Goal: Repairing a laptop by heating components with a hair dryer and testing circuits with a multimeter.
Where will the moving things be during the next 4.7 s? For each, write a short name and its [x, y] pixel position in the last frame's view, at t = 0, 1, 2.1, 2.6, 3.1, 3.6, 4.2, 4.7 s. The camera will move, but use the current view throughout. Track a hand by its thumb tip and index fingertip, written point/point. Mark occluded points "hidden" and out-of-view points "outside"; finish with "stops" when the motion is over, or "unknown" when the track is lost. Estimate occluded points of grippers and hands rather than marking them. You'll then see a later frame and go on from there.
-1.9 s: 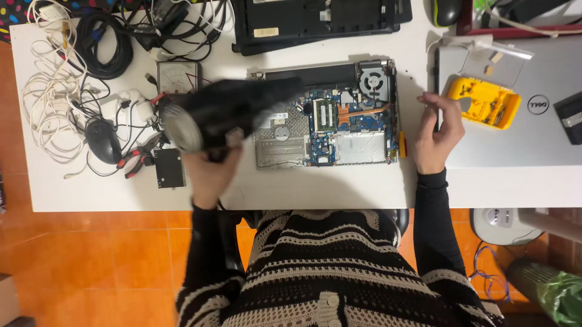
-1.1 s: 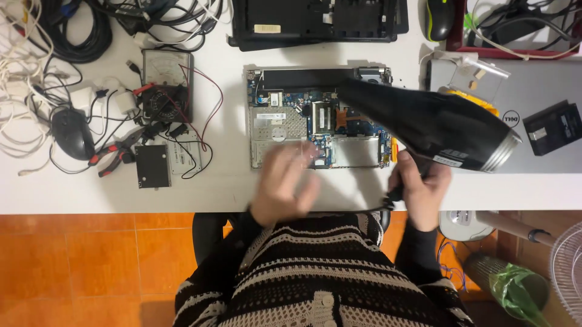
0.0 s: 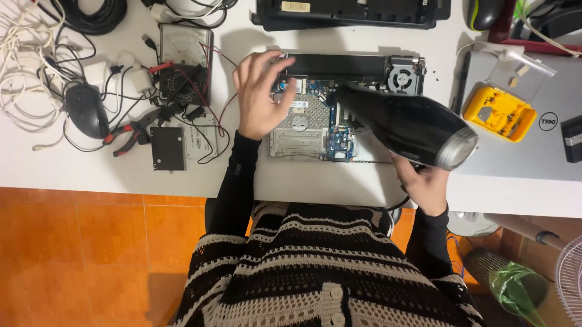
black hair dryer: [411, 125] [443, 129] [372, 119] [443, 122] [454, 146] [450, 155] [455, 157] [484, 150]
left hand: [288, 78]/[286, 58] [297, 97]/[293, 82] [296, 99]/[290, 87] [313, 109]/[297, 73] [340, 126]/[339, 80] [337, 124]/[338, 85] [340, 137]/[336, 83] [361, 174]/[361, 122]
right hand: [394, 157]/[404, 142] [417, 153]/[428, 146] [362, 150]/[367, 137] [418, 148]/[423, 148] [428, 169]/[447, 153] [426, 176]/[440, 163] [427, 179]/[438, 172] [449, 167]/[461, 164]

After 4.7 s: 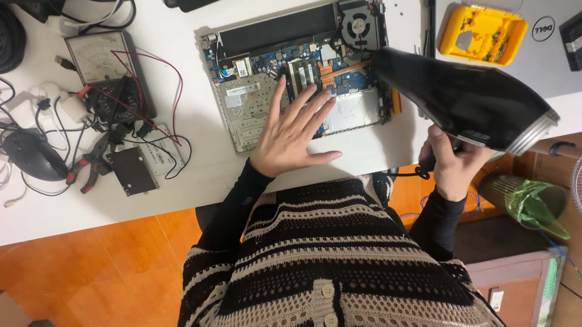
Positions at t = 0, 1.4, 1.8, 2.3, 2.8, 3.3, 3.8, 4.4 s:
black hair dryer: [468, 102] [420, 115] [413, 114] [409, 114] [417, 116] [381, 107] [338, 104] [325, 82]
left hand: [341, 156]/[331, 99] [189, 92]/[208, 40] [194, 88]/[211, 43] [197, 88]/[214, 45] [191, 87]/[211, 45] [256, 94]/[249, 66] [257, 92]/[250, 76] [237, 95]/[206, 55]
right hand: [433, 128]/[446, 122] [398, 143]/[414, 125] [389, 145]/[404, 129] [382, 144]/[392, 135] [390, 142]/[393, 135] [367, 142]/[378, 122] [330, 139]/[336, 113] [321, 125]/[325, 107]

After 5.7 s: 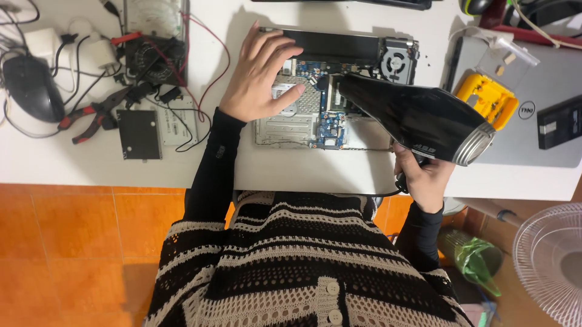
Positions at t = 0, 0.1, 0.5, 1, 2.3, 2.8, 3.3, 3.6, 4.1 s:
black hair dryer: [420, 120] [428, 122] [433, 163] [494, 133] hidden hidden hidden outside outside
red multimeter probe: [126, 37] [126, 37] [126, 37] [126, 37] [126, 37] [126, 37] [126, 37] [130, 30] [294, 57]
left hand: [302, 87]/[298, 52] [306, 90]/[303, 53] [315, 80]/[316, 46] [312, 73]/[311, 40] [284, 168]/[264, 133] [246, 179]/[231, 155] [238, 175]/[227, 153] [189, 142]/[179, 127] [169, 82]/[161, 59]
right hand: [399, 146]/[413, 133] [403, 148]/[416, 135] [413, 180]/[433, 148] [458, 154]/[460, 159] unknown

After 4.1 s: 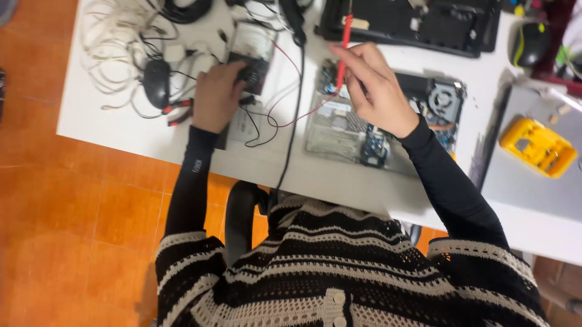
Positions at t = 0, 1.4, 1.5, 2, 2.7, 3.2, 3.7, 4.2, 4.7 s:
red multimeter probe: [344, 53] [488, 73] [486, 71] [487, 51] [455, 61] [451, 65] [442, 62] [440, 67] [435, 66]
black multimeter probe: hidden [389, 64] [382, 56] [384, 41] [388, 47] [387, 47] [371, 43] [379, 54] [376, 56]
left hand: [243, 85]/[242, 67] [392, 67]/[394, 57] [390, 60]/[390, 53] [394, 43]/[391, 39] [401, 52]/[400, 48] [398, 49]/[394, 47] [380, 48]/[379, 46] [388, 61]/[389, 54] [385, 61]/[386, 55]
right hand: [350, 77]/[332, 52] [492, 77]/[482, 76] [488, 78]/[478, 76] [492, 53]/[475, 56] [455, 59]/[440, 64] [453, 63]/[439, 68] [446, 65]/[437, 64] [439, 66]/[432, 72] [433, 67]/[426, 72]

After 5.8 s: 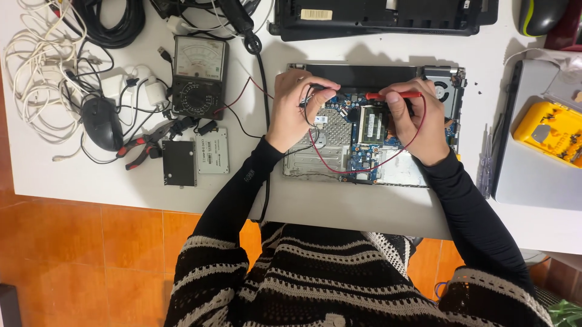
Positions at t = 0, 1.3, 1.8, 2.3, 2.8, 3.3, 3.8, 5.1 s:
black multimeter probe: [320, 87] [328, 91] [328, 95] [326, 92] [328, 93] [328, 98] [328, 100] [295, 80]
left hand: [334, 92]/[333, 87] [341, 97]/[339, 88] [341, 101]/[339, 92] [338, 99]/[337, 88] [339, 99]/[339, 89] [338, 101]/[337, 95] [339, 104]/[338, 98] [312, 86]/[309, 80]

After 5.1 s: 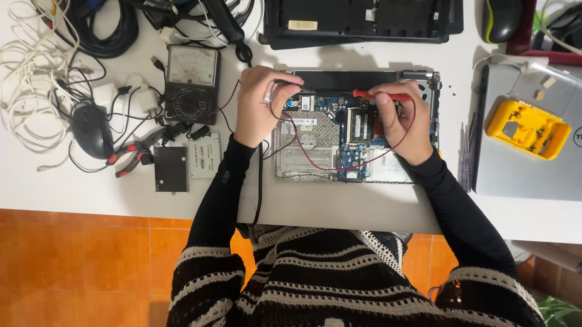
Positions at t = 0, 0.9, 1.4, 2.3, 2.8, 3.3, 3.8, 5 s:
red multimeter probe: [380, 95] [346, 100] [345, 103] [343, 101] [342, 103] stops
black multimeter probe: [285, 83] [296, 87] [297, 91] [294, 90] [295, 92] stops
left hand: [301, 88]/[297, 82] [307, 93]/[304, 84] [307, 97]/[304, 87] [306, 98]/[303, 86] [307, 101]/[303, 89] stops
right hand: [376, 97]/[373, 94] [341, 103]/[339, 97] [341, 109]/[339, 99] [337, 106]/[337, 99] [338, 106]/[335, 102] stops

